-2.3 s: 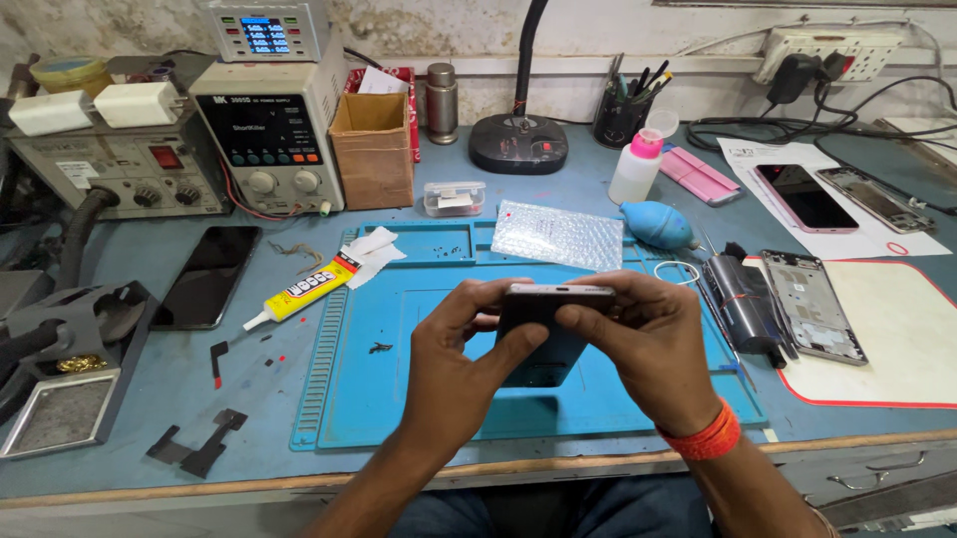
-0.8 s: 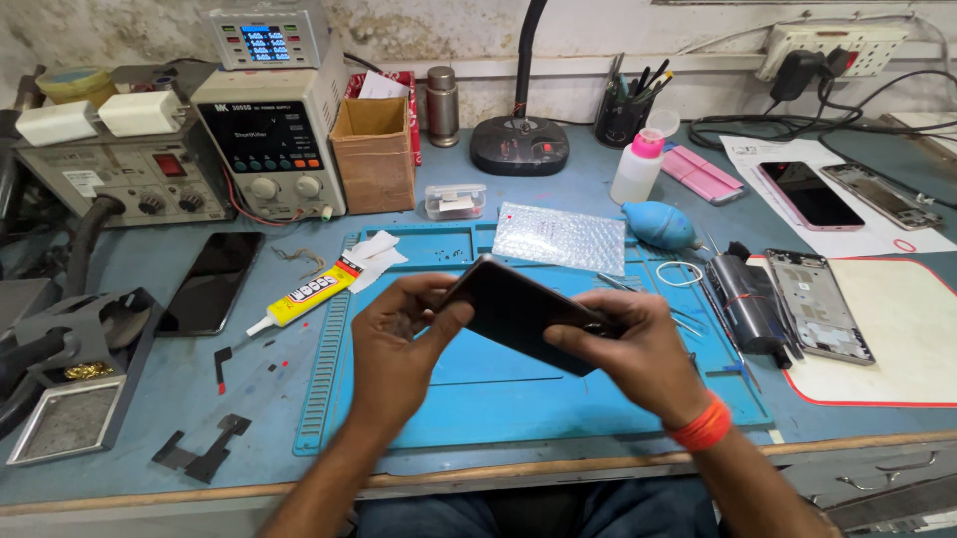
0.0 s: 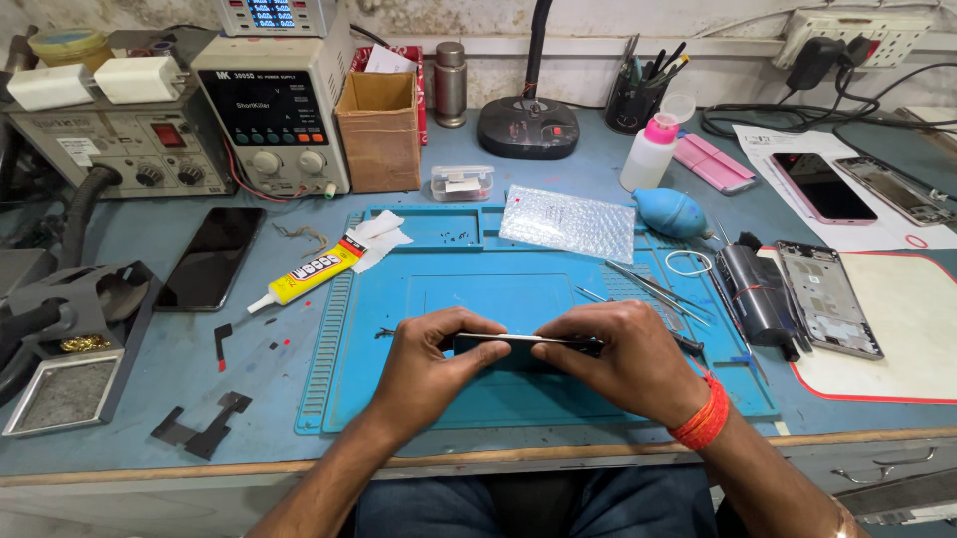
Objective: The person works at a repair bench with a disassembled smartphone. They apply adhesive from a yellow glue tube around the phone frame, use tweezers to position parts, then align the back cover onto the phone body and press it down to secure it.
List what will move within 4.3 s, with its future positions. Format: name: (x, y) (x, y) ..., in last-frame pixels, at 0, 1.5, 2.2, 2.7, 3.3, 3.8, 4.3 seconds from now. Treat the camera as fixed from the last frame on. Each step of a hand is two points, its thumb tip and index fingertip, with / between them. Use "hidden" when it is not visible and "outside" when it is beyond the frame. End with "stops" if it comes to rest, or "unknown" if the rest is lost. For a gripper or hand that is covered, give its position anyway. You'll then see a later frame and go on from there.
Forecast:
rose-gold smartphone: (526, 347) (550, 352) (552, 338) (503, 329) (519, 329) (519, 339) (519, 339)
small white cleaning cloth: (378, 238) (378, 238) (378, 238) (378, 238) (378, 238) (378, 238) (391, 203)
left hand: (505, 351)/(504, 337) (519, 346)/(515, 337) (525, 338)/(520, 318) (513, 306)/(504, 276) (511, 341)/(458, 254) (429, 260)/(421, 220) (392, 196)/(387, 188)
right hand: (541, 353)/(538, 337) (608, 358)/(592, 339) (611, 340)/(603, 320) (662, 224)/(636, 250) (540, 349)/(541, 311) (541, 353)/(540, 329) (547, 336)/(545, 303)

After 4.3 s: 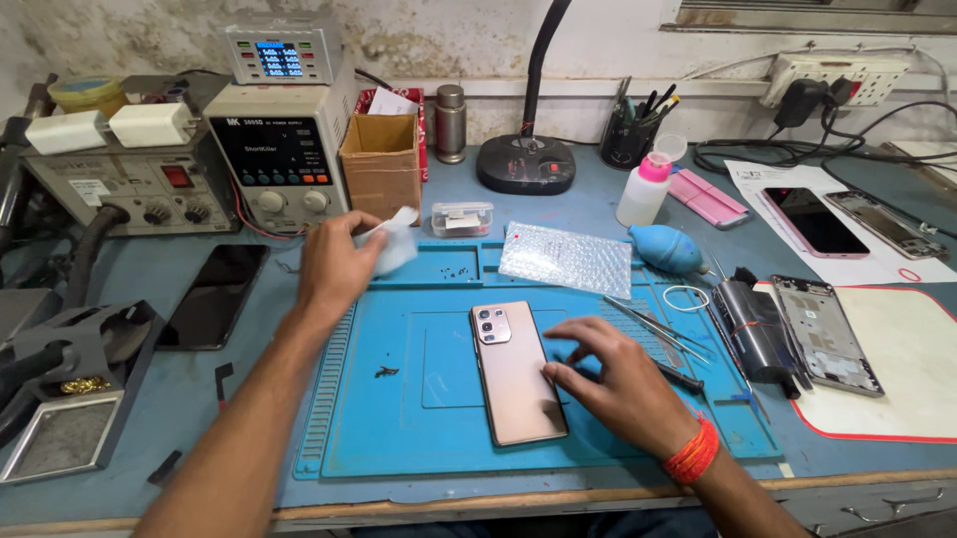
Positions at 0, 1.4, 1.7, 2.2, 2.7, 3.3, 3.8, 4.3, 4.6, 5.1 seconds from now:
small white cleaning cloth: (392, 241) (529, 343) (528, 331) (551, 325) (686, 142) (658, 153) (658, 160) (653, 139) (573, 274) (562, 323)
left hand: (393, 231)/(388, 223) (522, 336)/(533, 327) (520, 312)/(538, 316) (535, 310)/(541, 294) (508, 330)/(512, 313) (496, 331)/(501, 314) (494, 327)/(499, 310) (496, 326)/(499, 308) (507, 330)/(508, 317) (544, 322)/(547, 322)
right hand: (547, 371)/(544, 337) (554, 315)/(547, 309) (537, 344)/(537, 327) (565, 312)/(555, 310) (668, 136)/(675, 122) (651, 163)/(644, 151) (649, 164)/(640, 150) (648, 119)/(647, 111) (600, 256)/(586, 261) (581, 309)/(563, 308)

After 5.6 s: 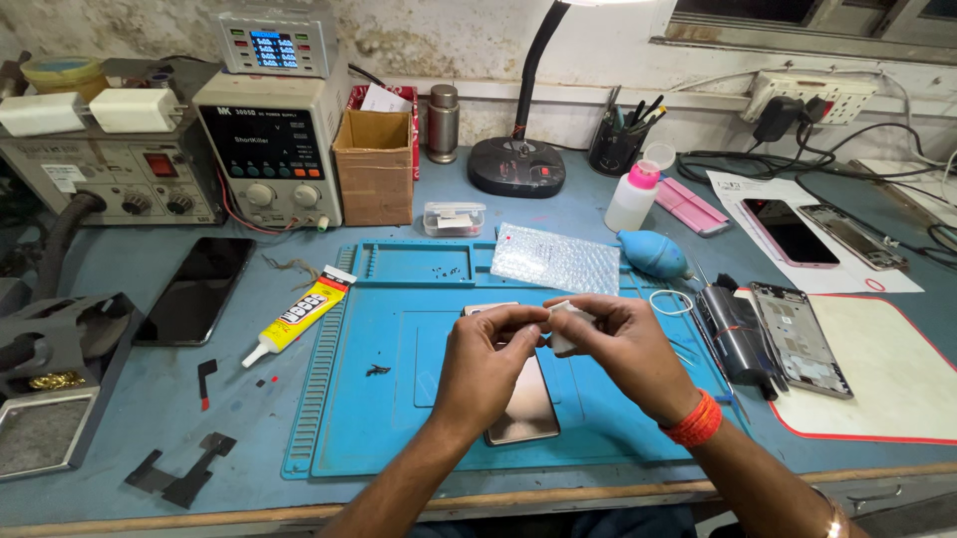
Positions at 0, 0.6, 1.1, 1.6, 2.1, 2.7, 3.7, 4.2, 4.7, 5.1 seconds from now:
small white cleaning cloth: (564, 326) (572, 337) (552, 389) (534, 351) (536, 359) (480, 321) (472, 314) (467, 311) (475, 313) (481, 314)
left hand: (538, 326)/(551, 313) (521, 349)/(519, 333) (502, 408)/(503, 381) (516, 430)/(520, 404) (512, 428)/(518, 405) (514, 429)/(518, 405) stops
right hand: (561, 322)/(546, 314) (566, 330)/(561, 326) (548, 388)/(548, 371) (534, 350)/(533, 342) (541, 363)/(540, 359) (486, 316)/(484, 306) (480, 318)/(480, 312) (474, 312)/(474, 307) (473, 306)/(475, 298) (489, 315)/(488, 308)

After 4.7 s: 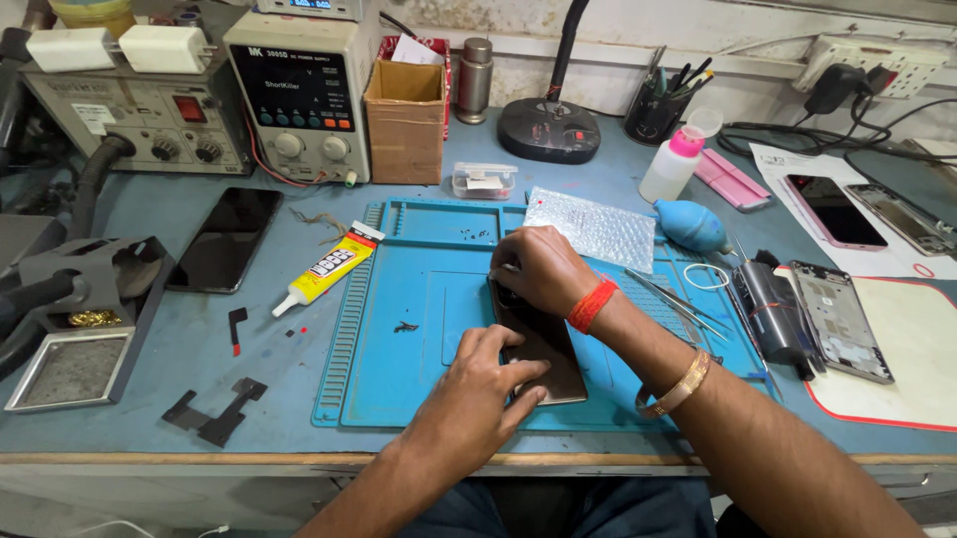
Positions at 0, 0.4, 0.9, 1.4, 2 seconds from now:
small white cleaning cloth: (499, 279) (504, 281) hidden hidden (560, 322)
left hand: (539, 396)/(542, 369) (541, 397)/(544, 369) (540, 395)/(543, 369) (540, 394)/(544, 369) (549, 382)/(508, 286)
right hand: (497, 272)/(499, 264) (513, 283)/(512, 275) (520, 293)/(516, 288) (518, 271)/(516, 266) (566, 320)/(565, 317)

